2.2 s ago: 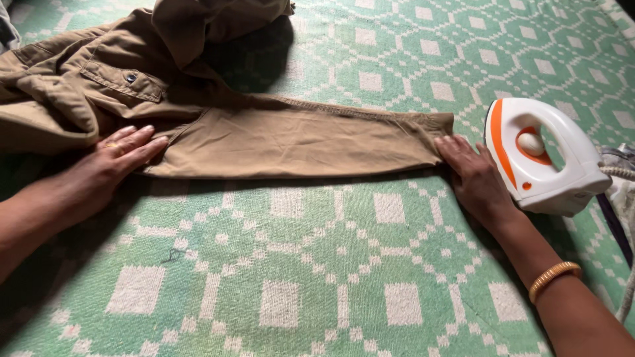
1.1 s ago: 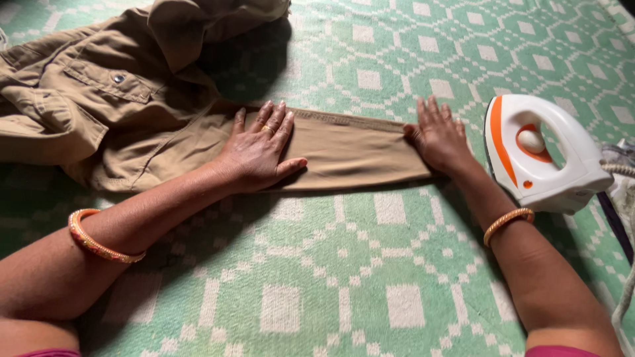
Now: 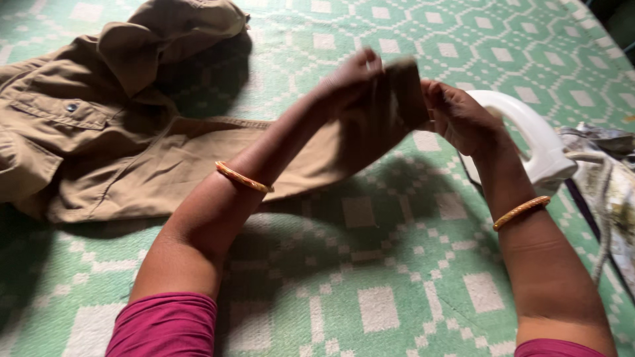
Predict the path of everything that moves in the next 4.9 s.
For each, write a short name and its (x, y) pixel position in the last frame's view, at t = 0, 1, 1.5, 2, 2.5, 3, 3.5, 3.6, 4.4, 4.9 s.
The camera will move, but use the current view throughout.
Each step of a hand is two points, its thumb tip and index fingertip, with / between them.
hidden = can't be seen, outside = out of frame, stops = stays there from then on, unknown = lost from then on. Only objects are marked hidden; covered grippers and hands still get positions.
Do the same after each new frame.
khaki long-sleeved shirt: (144, 134) (144, 126) (146, 124) (156, 125) (147, 121) (143, 131) stops
white and orange clothes iron: (518, 144) (518, 144) (518, 144) (518, 144) (502, 132) (459, 206) (423, 177) (429, 192) (429, 217) (418, 192)
left hand: (383, 66)/(383, 68) (374, 107)/(383, 108) (390, 109)/(406, 103) (384, 218)/(375, 201) (375, 192)/(370, 178) (352, 185)/(375, 176) (351, 188)/(370, 179) (353, 188)/(374, 179) (344, 173)/(350, 163) (345, 176)/(351, 169)
right hand: (433, 90)/(405, 88) (396, 173)/(402, 139) (398, 199)/(379, 176) (385, 168)/(377, 155) (484, 99)/(489, 90) (476, 193)/(470, 147) (434, 165)/(426, 116) (441, 183)/(430, 132) (447, 206)/(431, 158) (439, 185)/(426, 133)

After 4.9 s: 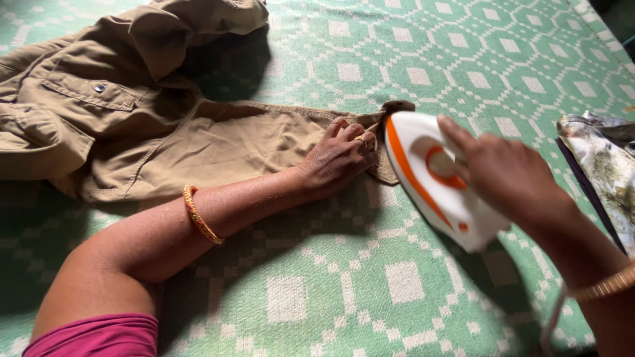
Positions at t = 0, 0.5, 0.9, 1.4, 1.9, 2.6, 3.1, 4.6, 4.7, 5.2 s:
white and orange clothes iron: (447, 178) (456, 225) (445, 172) (451, 190) (455, 215) (442, 216) (442, 177) (449, 197) (447, 181) (450, 233)
left hand: (364, 164)/(369, 158) (368, 179)/(374, 170) (369, 176)/(371, 172) (366, 175)/(371, 171) (365, 175)/(366, 172) (370, 170)/(368, 165) (368, 175)/(372, 166) (364, 181)/(369, 174) stops
right hand: (459, 174)/(447, 123) (471, 224)/(453, 165) (453, 168)/(447, 119) (463, 188)/(454, 134) (469, 218)/(456, 156) (451, 212)/(442, 155) (454, 173)/(446, 122) (460, 191)/(450, 141) (455, 174)/(447, 125) (465, 229)/(448, 174)

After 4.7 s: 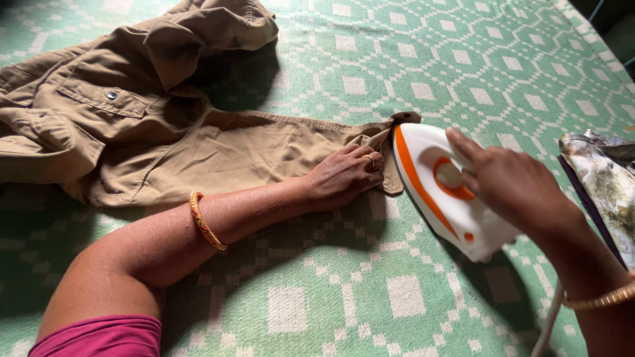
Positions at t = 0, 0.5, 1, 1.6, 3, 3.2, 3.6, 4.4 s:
white and orange clothes iron: (455, 189) (458, 241) (455, 194) (458, 189) (460, 239) (455, 198) (459, 221) (468, 210)
left hand: (373, 187)/(380, 181) (374, 188)/(376, 179) (375, 183)/(381, 175) (376, 183)/(381, 177) (376, 183)/(381, 175) (375, 183)/(382, 175) (383, 180)/(385, 167) (389, 185)/(385, 180)
right hand: (462, 184)/(455, 136) (471, 238)/(455, 183) (461, 188)/(458, 140) (470, 187)/(462, 136) (474, 238)/(461, 184) (464, 194)/(455, 144) (465, 212)/(456, 161) (475, 207)/(463, 153)

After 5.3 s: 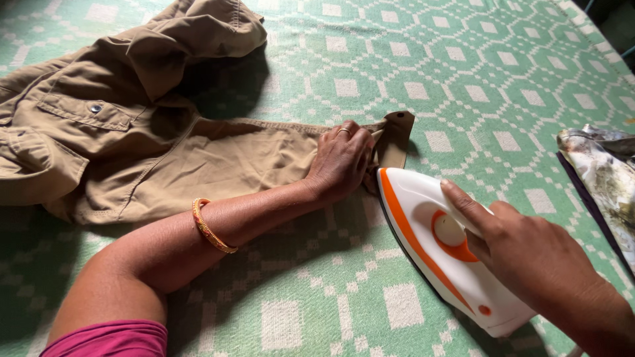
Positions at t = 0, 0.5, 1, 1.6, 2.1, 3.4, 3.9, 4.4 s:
khaki long-sleeved shirt: (164, 136) (166, 134) (166, 131) (173, 131) (160, 127) (171, 120) (174, 119) (175, 125)
white and orange clothes iron: (458, 248) (450, 183) (500, 189) (540, 148) (540, 148) (540, 148) (540, 148) (534, 142)
left hand: (368, 148)/(368, 144) (368, 150)/(368, 139) (376, 159)/(381, 137) (274, 114)/(273, 103) (218, 53)/(216, 53) (403, 112)/(396, 108) (411, 109)/(402, 104) (401, 181)/(402, 178)
right hand: (469, 244)/(451, 186) (453, 174)/(447, 128) (515, 183)/(512, 137) (401, 129)/(397, 119) (429, 106)/(417, 104) (419, 191)/(404, 178) (420, 203)/(406, 185) (549, 125)/(568, 124)

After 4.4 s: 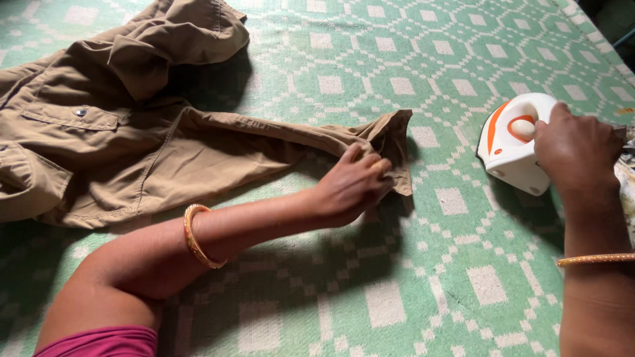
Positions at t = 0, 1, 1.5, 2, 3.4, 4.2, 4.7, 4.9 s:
white and orange clothes iron: (524, 142) (474, 211) (441, 169) (470, 253) (444, 188) (448, 206) (455, 222) (459, 229)
left hand: (389, 185)/(390, 181) (377, 187)/(387, 179) (374, 182)/(391, 164) (373, 182)/(381, 171) (365, 180)/(371, 173) stops
right hand: (540, 124)/(560, 121) (492, 206)/(475, 153) (446, 160)/(430, 109) (491, 247)/(457, 192) (454, 182)/(428, 133) (463, 205)/(431, 153) (472, 216)/(436, 163) (480, 222)/(442, 167)

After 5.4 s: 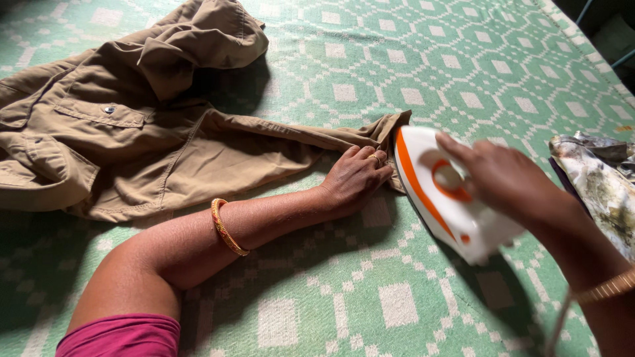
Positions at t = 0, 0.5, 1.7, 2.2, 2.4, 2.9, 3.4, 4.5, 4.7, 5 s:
white and orange clothes iron: (455, 191) (448, 181) (499, 187) (543, 175) stops
left hand: (380, 179)/(385, 172) (378, 178)/(388, 170) (383, 166)/(390, 159) (264, 111)/(256, 103) (226, 104)/(215, 101) (220, 97)/(212, 97) (223, 97)/(214, 94) (254, 125)/(258, 115) (282, 172)/(278, 142) (133, 166)/(117, 131)
right hand: (454, 192)/(440, 142) (445, 177)/(432, 131) (506, 179)/(490, 136) (421, 194)/(407, 168) (430, 145)/(420, 135) (451, 102)/(450, 104) (451, 130)/(452, 135) (423, 113)/(431, 129) (401, 129)/(426, 129) (405, 133)/(426, 136)

